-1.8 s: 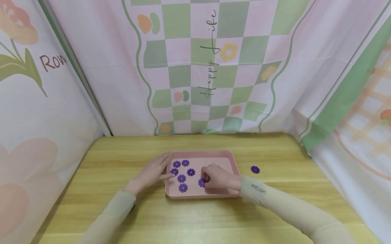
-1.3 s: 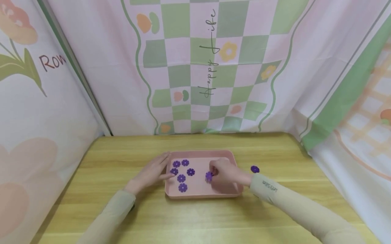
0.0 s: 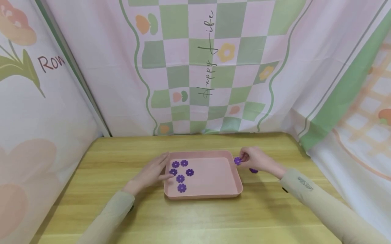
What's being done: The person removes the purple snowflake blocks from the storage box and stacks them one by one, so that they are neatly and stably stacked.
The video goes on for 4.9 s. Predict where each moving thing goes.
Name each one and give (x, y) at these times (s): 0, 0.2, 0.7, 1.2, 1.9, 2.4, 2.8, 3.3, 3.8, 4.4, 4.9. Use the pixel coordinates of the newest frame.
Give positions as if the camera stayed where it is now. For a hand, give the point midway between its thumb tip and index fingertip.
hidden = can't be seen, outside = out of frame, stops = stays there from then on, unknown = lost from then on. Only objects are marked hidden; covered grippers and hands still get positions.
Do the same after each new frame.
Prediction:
purple snowflake block: (238, 161) (241, 161) (249, 163) (253, 166) stops
right hand: (248, 163) (252, 163) (260, 165) (264, 168) (265, 170) (264, 170) (263, 167) (251, 158) (234, 154) (218, 157) (209, 163)

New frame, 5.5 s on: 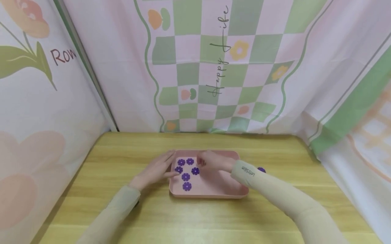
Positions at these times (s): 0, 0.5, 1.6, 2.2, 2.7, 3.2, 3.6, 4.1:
dark purple snowflake block: (195, 171) (195, 171) (195, 171) (195, 171) (196, 171) (204, 167) (213, 163) (223, 158)
right hand: (208, 167) (205, 170) (205, 171) (204, 171) (205, 171) (213, 169) (222, 166) (233, 160)

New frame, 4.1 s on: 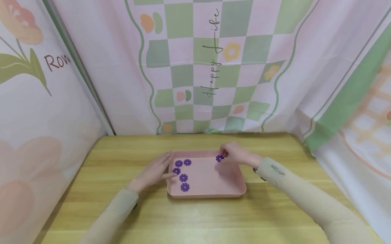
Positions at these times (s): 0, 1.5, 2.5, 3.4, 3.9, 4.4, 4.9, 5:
dark purple snowflake block: (219, 158) (253, 162) (257, 168) stops
right hand: (229, 159) (262, 165) (267, 170) (266, 168) (259, 162) (246, 158) (229, 157) (226, 158)

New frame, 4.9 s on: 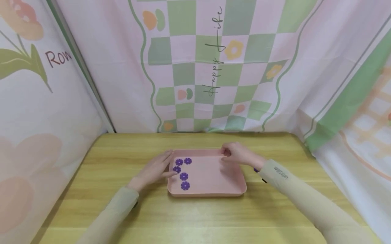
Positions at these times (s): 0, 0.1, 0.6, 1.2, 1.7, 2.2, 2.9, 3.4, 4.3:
right hand: (230, 157) (227, 157) (214, 158) (203, 161) (199, 165) (198, 164) (197, 163) (198, 164) (200, 165)

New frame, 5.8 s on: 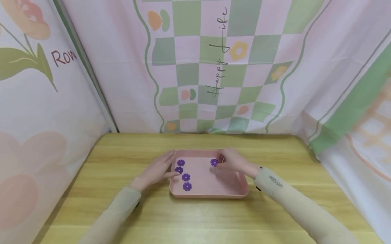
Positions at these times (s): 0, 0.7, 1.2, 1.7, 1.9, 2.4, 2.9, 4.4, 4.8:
purple snowflake block: (214, 162) (230, 159) (244, 160) (255, 163) (258, 164) (261, 168) (261, 169) hidden hidden
right hand: (225, 165) (242, 161) (255, 161) (265, 166) (268, 168) (272, 171) (272, 172) (257, 165) (246, 164)

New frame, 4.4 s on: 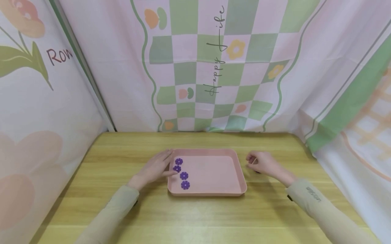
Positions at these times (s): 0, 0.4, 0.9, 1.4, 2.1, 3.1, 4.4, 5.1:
purple snowflake block: (184, 176) (184, 176) (184, 176) (184, 176) (184, 176) (184, 175) (188, 174) (198, 170)
right hand: (255, 163) (244, 162) (228, 164) (213, 167) (199, 171) (194, 175) (198, 174) (209, 170)

